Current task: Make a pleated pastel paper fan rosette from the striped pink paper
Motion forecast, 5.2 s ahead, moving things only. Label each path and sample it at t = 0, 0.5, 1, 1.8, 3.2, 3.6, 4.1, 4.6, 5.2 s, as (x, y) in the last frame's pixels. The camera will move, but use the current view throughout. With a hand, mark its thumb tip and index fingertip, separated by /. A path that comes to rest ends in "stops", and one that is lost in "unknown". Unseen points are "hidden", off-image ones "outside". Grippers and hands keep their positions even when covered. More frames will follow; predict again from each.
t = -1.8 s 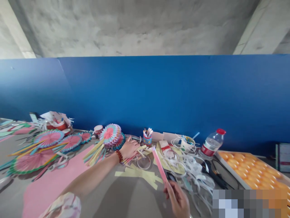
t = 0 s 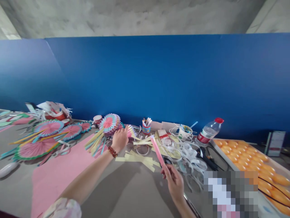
pleated pink paper with striped ends: (160, 157) (159, 158) (155, 156) (156, 156) (161, 160) (157, 162) (167, 161) (162, 162) (154, 162)
pleated pink paper with striped ends: (129, 133) (135, 139) (146, 156) (150, 162) (146, 162) (150, 172) (145, 161) (143, 158) (147, 167)
left hand: (127, 137)/(128, 126) (135, 138)/(135, 130) (150, 153)/(147, 148) (153, 160)/(148, 144) (152, 158)/(148, 156) (154, 162)/(152, 157) (152, 156)/(148, 158) (150, 152)/(146, 154) (154, 160)/(150, 154)
right hand: (165, 168)/(162, 169) (164, 168)/(162, 170) (160, 170)/(158, 174) (159, 172)/(159, 166) (162, 169)/(165, 168) (158, 171)/(162, 162) (164, 166)/(167, 159) (169, 169)/(160, 167) (155, 173)/(154, 167)

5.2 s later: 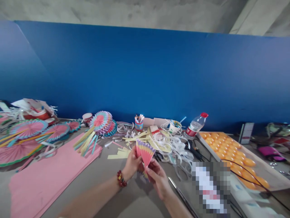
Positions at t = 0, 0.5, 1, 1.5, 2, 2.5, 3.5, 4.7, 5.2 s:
pleated pink paper with striped ends: (146, 156) (153, 155) (163, 160) (167, 162) (161, 163) (153, 170) (152, 178) (145, 179) (141, 177)
pleated pink paper with striped ends: (139, 162) (141, 157) (148, 168) (146, 180) (139, 165) (144, 166) (146, 174) (141, 179) (139, 178)
left hand: (146, 155)/(143, 149) (148, 154)/(144, 153) (153, 168)/(151, 168) (156, 171)/(156, 173) (145, 153)/(144, 158) (146, 157)/(147, 160) (149, 164)/(148, 167) (142, 162)/(147, 165) (143, 163)/(149, 168)
right hand: (147, 167)/(146, 161) (152, 167)/(152, 159) (151, 164)/(152, 155) (154, 163)/(156, 156) (165, 163)/(151, 161) (156, 166)/(146, 167) (152, 166)/(151, 161) (149, 164)/(149, 166) (150, 164)/(151, 165)

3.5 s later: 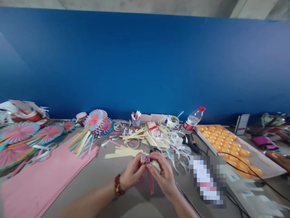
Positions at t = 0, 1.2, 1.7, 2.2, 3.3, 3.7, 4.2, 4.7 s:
pleated pink paper with striped ends: (150, 176) (142, 179) (137, 177) (139, 172) (138, 181) (137, 183) (138, 184) (139, 179)
pleated pink paper with striped ends: (143, 173) (138, 180) (135, 178) (137, 174) (136, 181) (135, 183) (136, 184) (134, 179)
left hand: (146, 162)/(146, 165) (138, 161)/(144, 164) (139, 162)/(146, 166) (145, 165)/(145, 164) (145, 167)/(147, 168) (144, 167)/(147, 167) (145, 167)/(147, 167) (147, 171)/(140, 167)
right hand: (149, 164)/(148, 159) (145, 163)/(146, 165) (147, 163)/(147, 164) (149, 161)/(149, 165) (147, 164)/(147, 164) (145, 165)/(145, 162) (143, 164)/(145, 167) (147, 159)/(149, 157)

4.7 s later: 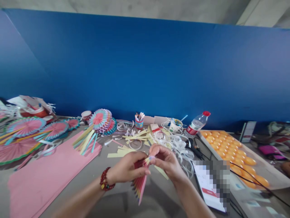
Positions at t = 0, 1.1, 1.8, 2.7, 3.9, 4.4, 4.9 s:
pleated pink paper with striped ends: (143, 180) (145, 177) (146, 175) (146, 172) (143, 170) stops
pleated pink paper with striped ends: (138, 180) (140, 176) (141, 174) (141, 171) (142, 170) stops
left hand: (152, 173)/(144, 168) (141, 172)/(142, 166) (138, 186)/(148, 173) (152, 177)/(151, 160) (147, 159)/(146, 171) stops
right hand: (152, 160)/(153, 158) (153, 152)/(155, 152) (155, 150)/(156, 150) (154, 149)/(156, 149) (155, 155)/(156, 154) (155, 156)/(154, 151) (149, 157)/(149, 158)

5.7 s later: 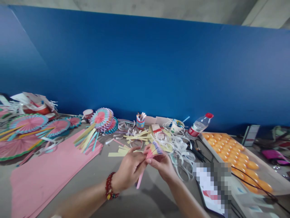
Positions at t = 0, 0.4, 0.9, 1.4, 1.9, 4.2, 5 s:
pleated pink paper with striped ends: (147, 160) (150, 158) (156, 163) (158, 162) (160, 161) (163, 150) (163, 151)
pleated pink paper with striped ends: (146, 157) (148, 156) (152, 159) (154, 158) (155, 158) (162, 149) (162, 150)
left hand: (148, 160)/(149, 166) (152, 166)/(151, 160) (145, 157)/(149, 154) (141, 154)/(144, 147) (146, 158)/(148, 156) (147, 158)/(150, 150) (148, 157)/(148, 157)
right hand: (149, 160)/(147, 154) (151, 155)/(150, 155) (163, 154)/(159, 154) (169, 153)/(165, 156) (169, 153)/(164, 155) (164, 148)/(161, 149) (169, 148)/(166, 148)

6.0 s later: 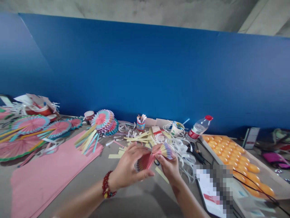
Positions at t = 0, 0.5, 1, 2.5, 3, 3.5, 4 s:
pleated pink paper with striped ends: (154, 156) (150, 157) (148, 157) (143, 175) stops
pleated pink paper with striped ends: (150, 156) (148, 156) (146, 156) (142, 174) stops
left hand: (154, 174)/(152, 153) (149, 159)/(148, 162) (149, 155)/(148, 159) (146, 171)/(142, 175) (144, 171)/(142, 176) stops
right hand: (156, 153)/(155, 154) (152, 155)/(150, 157) (150, 152)/(149, 152) (146, 171)/(146, 171) (145, 172)/(145, 172) (145, 173)/(145, 171) (145, 173)/(147, 170)

